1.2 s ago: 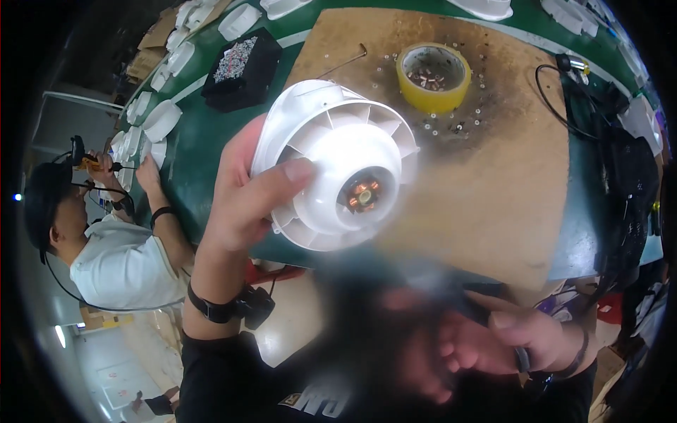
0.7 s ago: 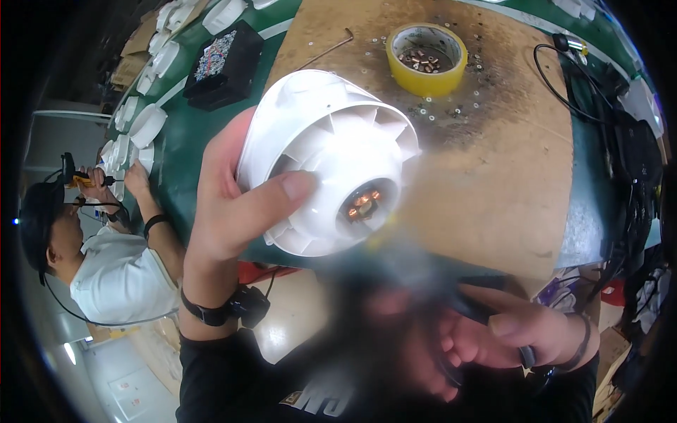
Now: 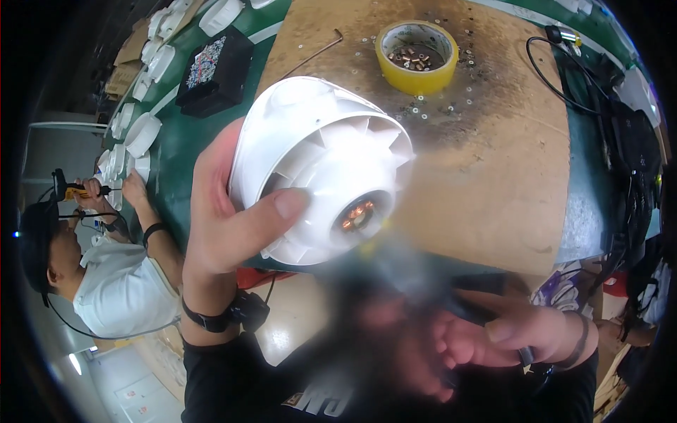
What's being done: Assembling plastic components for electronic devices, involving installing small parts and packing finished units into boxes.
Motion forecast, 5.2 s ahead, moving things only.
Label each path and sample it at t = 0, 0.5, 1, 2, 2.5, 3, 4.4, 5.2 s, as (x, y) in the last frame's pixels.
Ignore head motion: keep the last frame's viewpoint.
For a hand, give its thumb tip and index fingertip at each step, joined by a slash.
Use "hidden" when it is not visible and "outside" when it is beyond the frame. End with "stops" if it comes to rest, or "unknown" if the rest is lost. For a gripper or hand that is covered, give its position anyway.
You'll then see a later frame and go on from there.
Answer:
white plastic fan housing with copper coils: (322, 171) (326, 166) (331, 164) (333, 151) (342, 142) (350, 139) (401, 138) (387, 138)
black-handled pliers with yellow-taped tips: (423, 288) (432, 283) (434, 281) (450, 268) (427, 259) (446, 245) (474, 242) (484, 245)
left hand: (298, 197)/(297, 114) (312, 175)/(312, 102) (321, 158)/(324, 99) (279, 144)/(295, 85) (408, 45)/(395, 72) (445, 55)/(422, 88) (388, 168)/(353, 36) (480, 52)/(424, 15)
right hand: (492, 336)/(381, 323) (462, 343)/(398, 304) (455, 352)/(404, 295) (479, 327)/(413, 295) (468, 305)/(397, 280) (506, 277)/(418, 277) (492, 296)/(462, 296) (492, 319)/(463, 269)

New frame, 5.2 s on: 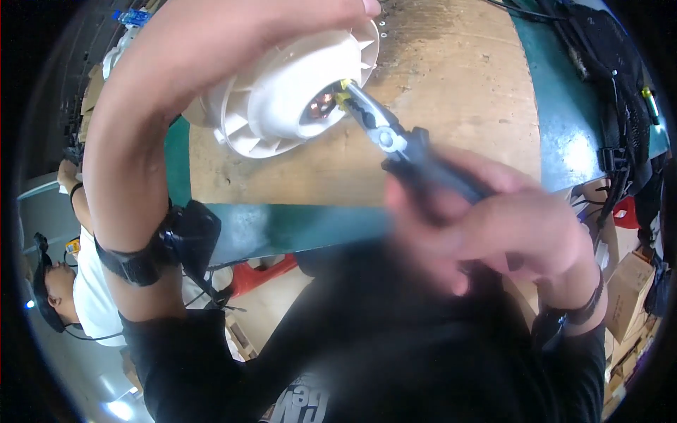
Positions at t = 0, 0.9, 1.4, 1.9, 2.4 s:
white plastic fan housing with copper coils: (291, 85) (291, 75) (297, 62) (311, 57) (311, 66)
black-handled pliers with yellow-taped tips: (407, 157) (410, 135) (417, 118) (410, 120) (397, 122)
left hand: outside (364, 3)/(309, 7) outside (350, 5)/outside (369, 6)/outside
right hand: (443, 252)/(395, 195) (464, 217)/(434, 133) (469, 191)/(440, 114) (452, 196)/(446, 134) (427, 182)/(441, 157)

